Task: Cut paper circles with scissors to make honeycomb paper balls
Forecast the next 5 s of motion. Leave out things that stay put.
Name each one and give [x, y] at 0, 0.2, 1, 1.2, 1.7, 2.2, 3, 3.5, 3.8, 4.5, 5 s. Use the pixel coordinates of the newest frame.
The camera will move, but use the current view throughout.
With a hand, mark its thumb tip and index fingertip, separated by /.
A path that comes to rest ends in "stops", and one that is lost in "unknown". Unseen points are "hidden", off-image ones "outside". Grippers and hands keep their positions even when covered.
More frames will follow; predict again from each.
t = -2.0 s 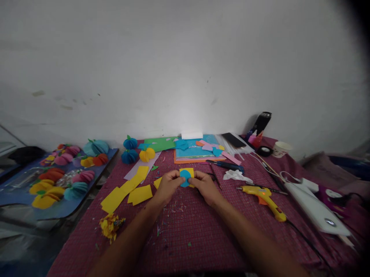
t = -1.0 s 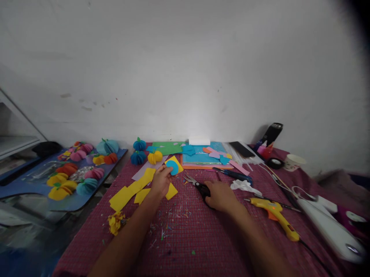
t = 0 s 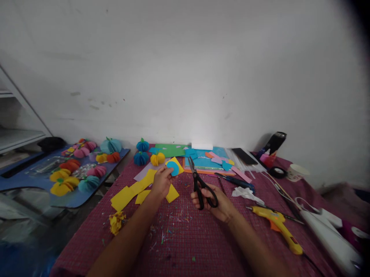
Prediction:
blue paper circle: [172, 168] [171, 169] [181, 174] stops
yellow paper square: [175, 165] [174, 165] [181, 168] stops
left hand: [174, 169]/[169, 171] [173, 168]/[168, 171] [182, 173]/[179, 175] [183, 174]/[179, 176] [183, 174]/[179, 176] [183, 174]/[180, 177] [182, 175]/[178, 178] stops

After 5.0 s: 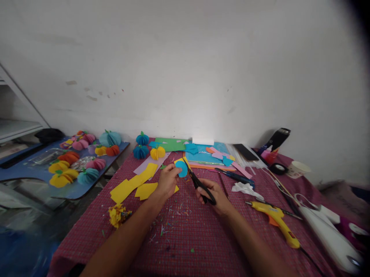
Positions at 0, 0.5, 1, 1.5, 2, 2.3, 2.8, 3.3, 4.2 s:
yellow paper square: [183, 165] [183, 165] [183, 165] [184, 166] [185, 167] [186, 168] [186, 169] stops
right hand: [198, 188]/[194, 185] [198, 188]/[195, 186] [199, 188]/[197, 187] [200, 189]/[197, 187] [201, 189]/[198, 187] [201, 188]/[197, 185] [202, 188]/[200, 188] stops

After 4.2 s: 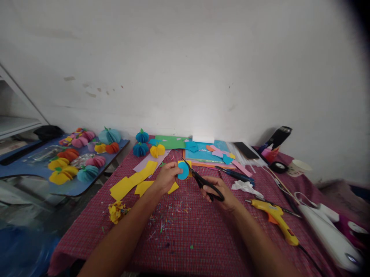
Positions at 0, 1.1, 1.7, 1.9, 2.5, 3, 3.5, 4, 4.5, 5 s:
blue paper circle: [183, 171] hidden [183, 172] [184, 173] [183, 174] [183, 175] [183, 177] [185, 179] stops
yellow paper square: [188, 168] hidden [190, 170] [190, 170] [190, 170] [190, 172] [190, 174] [191, 177] [191, 174] [191, 174]

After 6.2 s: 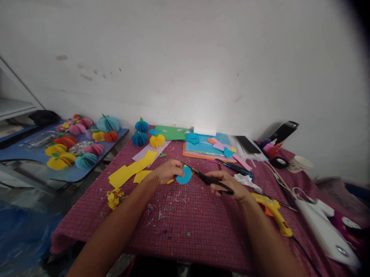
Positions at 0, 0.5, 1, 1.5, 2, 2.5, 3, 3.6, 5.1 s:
black-handled scissors: [207, 179] [208, 180] [207, 181] [207, 182] [208, 183] [210, 185] [211, 186] [211, 187] [213, 169]
blue paper circle: [184, 175] [184, 177] [184, 178] [184, 178] [184, 179] [184, 182] [184, 183] [183, 184] [188, 159]
yellow paper square: [190, 168] [189, 169] [188, 169] [188, 169] [188, 170] [188, 172] [188, 173] [188, 175] [198, 182]
left hand: [185, 176]/[182, 174] [184, 178]/[184, 177] [184, 178]/[186, 178] [185, 179]/[188, 178] [185, 181]/[188, 179] [183, 183]/[186, 181] [183, 184]/[183, 183] [183, 185]/[181, 183] [188, 161]/[185, 162]
right hand: [209, 187]/[202, 181] [210, 188]/[203, 182] [210, 189]/[203, 182] [210, 189]/[203, 183] [211, 191]/[202, 183] [213, 193]/[204, 186] [213, 194]/[205, 188] [213, 195]/[205, 189] [215, 176]/[216, 170]

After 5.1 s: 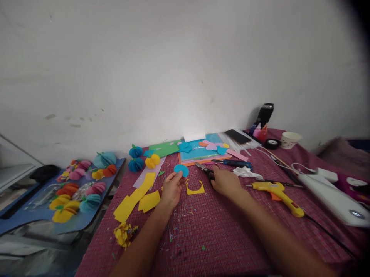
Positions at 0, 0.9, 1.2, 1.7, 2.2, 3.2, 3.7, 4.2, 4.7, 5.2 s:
black-handled scissors: [208, 173] [206, 184] stops
blue paper circle: [182, 171] [183, 171] [189, 174] [191, 174] [188, 173] [192, 177] [191, 176] [185, 174] stops
left hand: [182, 173]/[180, 175] [184, 173]/[182, 178] [191, 178]/[189, 182] [193, 179]/[192, 182] [190, 177]/[190, 181] [191, 178]/[191, 181] [193, 179]/[193, 182] [186, 175]/[187, 178] stops
right hand: [214, 179]/[214, 172] [203, 177]/[203, 174] [194, 179]/[194, 179] [196, 176]/[197, 180] [193, 185]/[193, 180] [195, 181]/[199, 184] [196, 178]/[202, 181] [201, 171]/[203, 177] [200, 172]/[204, 179] [203, 170]/[205, 174]

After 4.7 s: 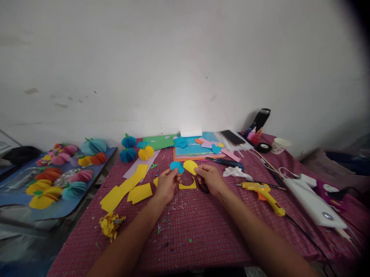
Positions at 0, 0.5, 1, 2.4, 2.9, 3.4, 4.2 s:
blue paper circle: [177, 168] [178, 167] [178, 165] [151, 153] [155, 156] [173, 167] [180, 173]
yellow paper circle: [191, 167] [194, 164] [196, 162] [188, 173] [191, 166] [197, 163] [189, 172]
left hand: [179, 168]/[177, 173] [180, 169]/[179, 172] [178, 167]/[179, 170] [150, 156]/[149, 158] [157, 157]/[156, 158] [174, 166]/[173, 169] [184, 174]/[182, 175]
right hand: [195, 168]/[198, 174] [198, 166]/[199, 170] [200, 164]/[201, 168] [194, 172]/[190, 170] [197, 168]/[194, 166] [201, 164]/[201, 160] [191, 173]/[197, 176]

